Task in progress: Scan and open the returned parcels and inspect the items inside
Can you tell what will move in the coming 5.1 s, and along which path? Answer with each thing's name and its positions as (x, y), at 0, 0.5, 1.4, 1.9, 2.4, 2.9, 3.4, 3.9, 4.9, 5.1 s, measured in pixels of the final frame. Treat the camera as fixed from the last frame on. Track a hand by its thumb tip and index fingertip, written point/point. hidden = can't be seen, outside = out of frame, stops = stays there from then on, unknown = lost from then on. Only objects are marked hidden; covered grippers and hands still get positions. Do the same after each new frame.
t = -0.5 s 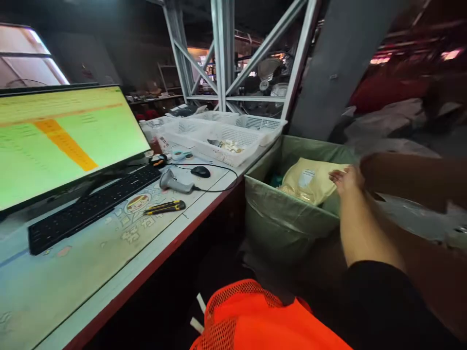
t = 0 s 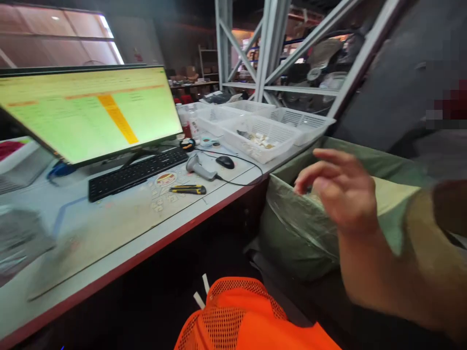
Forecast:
grey barcode scanner: (198, 168) (198, 168) (146, 168) (134, 190) (139, 167) (185, 162) (196, 168) stops
grey plastic mailer bag: (18, 238) (62, 236) (111, 234) (120, 231) (120, 231) (130, 221) (80, 233) (86, 231) (91, 242) (95, 233)
yellow and black utility knife: (188, 189) (188, 189) (188, 189) (188, 189) (188, 189) (188, 189) (188, 189) (188, 189) (113, 207) (152, 201)
right hand: (315, 182)/(319, 156) (161, 219)/(126, 196) (157, 178)/(169, 172) (144, 198)/(157, 188) (145, 179)/(164, 170) (188, 170)/(193, 166) (171, 165)/(172, 166) (166, 169)/(167, 166) (77, 220)/(80, 219) (129, 215)/(130, 217)

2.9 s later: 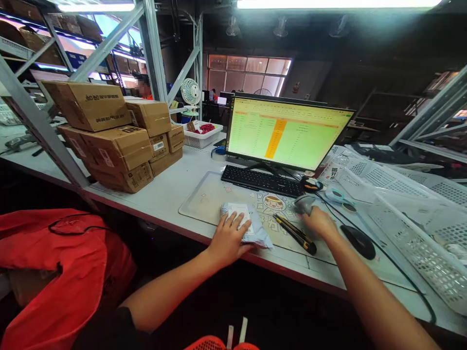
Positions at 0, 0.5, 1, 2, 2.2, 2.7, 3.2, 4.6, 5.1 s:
grey barcode scanner: (305, 204) (314, 219) stops
grey plastic mailer bag: (247, 224) (214, 201) (218, 203) (216, 212) (220, 209) (242, 225) (246, 230) hidden hidden
yellow and black utility knife: (296, 233) (296, 233) (296, 233) (254, 209) (275, 226) (292, 234) (307, 242) stops
clear zip pouch with blue trim: hidden hidden hidden hidden hidden hidden hidden outside (251, 301)
left hand: (252, 245)/(251, 221) (197, 194)/(202, 206) (200, 195)/(202, 208) (204, 196)/(203, 213) (203, 197)/(202, 212) (228, 206)/(229, 203) (247, 222)/(240, 226) outside (232, 270)/(240, 271)
right hand: (304, 214)/(309, 213) (286, 196)/(284, 196) (279, 196)/(280, 193) (223, 195)/(221, 194) (244, 216)/(240, 215) (279, 214)/(277, 209) (239, 202)/(239, 207) unknown

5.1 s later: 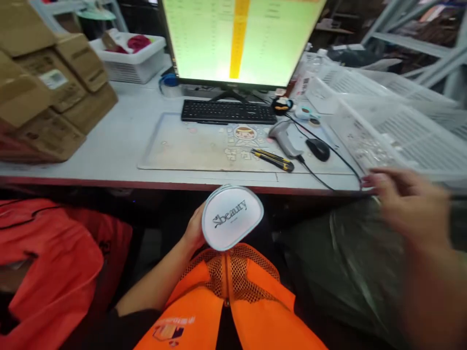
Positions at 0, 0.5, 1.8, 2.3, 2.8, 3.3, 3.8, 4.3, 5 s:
clear zip pouch with blue trim: (231, 218) (231, 163) (258, 209) (301, 234) (212, 149) (203, 144) (204, 143) (202, 143) (181, 143)
left hand: (209, 201)/(219, 200) (247, 205)/(228, 156) (226, 271)/(228, 225) (221, 297)/(224, 253) (196, 179)/(204, 155) (190, 151)/(193, 135) (198, 149)/(196, 134) (200, 151)/(198, 136) (184, 154)/(177, 137)

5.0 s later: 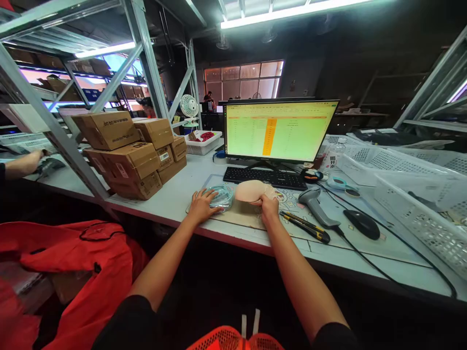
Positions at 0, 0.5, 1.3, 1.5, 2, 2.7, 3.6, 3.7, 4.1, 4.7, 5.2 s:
clear zip pouch with blue trim: (220, 198) (214, 197) (214, 197) (214, 197) (214, 197) (214, 197) (228, 203) (230, 204) (235, 203) stops
beige adhesive bra: (253, 192) (258, 206) (245, 223) (245, 224) (247, 224) (264, 228) (254, 193) (252, 191) hidden hidden hidden
left hand: (220, 206)/(218, 193) (253, 219)/(242, 191) (222, 213)/(232, 208) (221, 215)/(231, 209) (217, 218)/(220, 205) (261, 249)/(262, 219) (226, 212)/(223, 196) (229, 214)/(225, 198) (232, 214)/(228, 198) (232, 216)/(230, 199) (218, 194)/(218, 191)
right hand: (260, 195)/(261, 191) (265, 212)/(269, 197) (282, 237)/(284, 227) (283, 237)/(286, 225) (278, 239)/(285, 224) (265, 223)/(256, 213) (252, 189)/(261, 182) (249, 191)/(258, 182) (243, 202)/(244, 198) (250, 200)/(252, 192) (253, 196)/(245, 195)

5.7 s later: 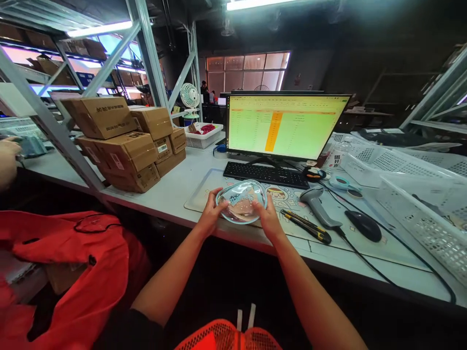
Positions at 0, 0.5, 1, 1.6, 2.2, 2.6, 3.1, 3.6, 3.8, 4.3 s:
clear zip pouch with blue trim: (242, 201) (247, 208) (242, 204) (245, 218) (232, 215) (227, 209) (247, 207) (246, 204) (245, 205) (241, 207)
left hand: (227, 199)/(222, 189) (230, 204)/(236, 199) (224, 205)/(240, 207) (229, 229)/(240, 220) (224, 216)/(223, 206) (215, 201)/(228, 201) (251, 220)/(242, 199) (240, 212)/(235, 197) (242, 212)/(239, 199) (233, 219)/(224, 204)
right hand: (253, 198)/(252, 193) (271, 209)/(254, 198) (267, 203)/(259, 190) (267, 227)/(259, 226) (275, 223)/(272, 219) (248, 232)/(245, 220) (248, 216)/(253, 192) (250, 205)/(254, 200) (246, 209)/(248, 209) (257, 201)/(265, 207)

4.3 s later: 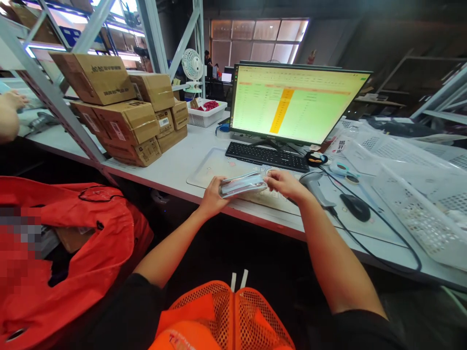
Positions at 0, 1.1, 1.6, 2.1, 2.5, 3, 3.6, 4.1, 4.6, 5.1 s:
clear zip pouch with blue trim: (244, 184) (224, 184) (217, 185) (219, 183) (225, 179) (257, 193) stops
left hand: (235, 195)/(227, 180) (225, 191)/(216, 177) (218, 197)/(205, 185) (214, 185)/(207, 176) (223, 186)/(207, 167) (254, 170)/(249, 175) (251, 160)/(246, 153) stops
right hand: (260, 179)/(267, 185) (241, 179)/(244, 183) (232, 176)/(234, 182) (234, 178)/(242, 185) (250, 184)/(251, 186) (344, 198)/(351, 191) (346, 202)/(349, 198) stops

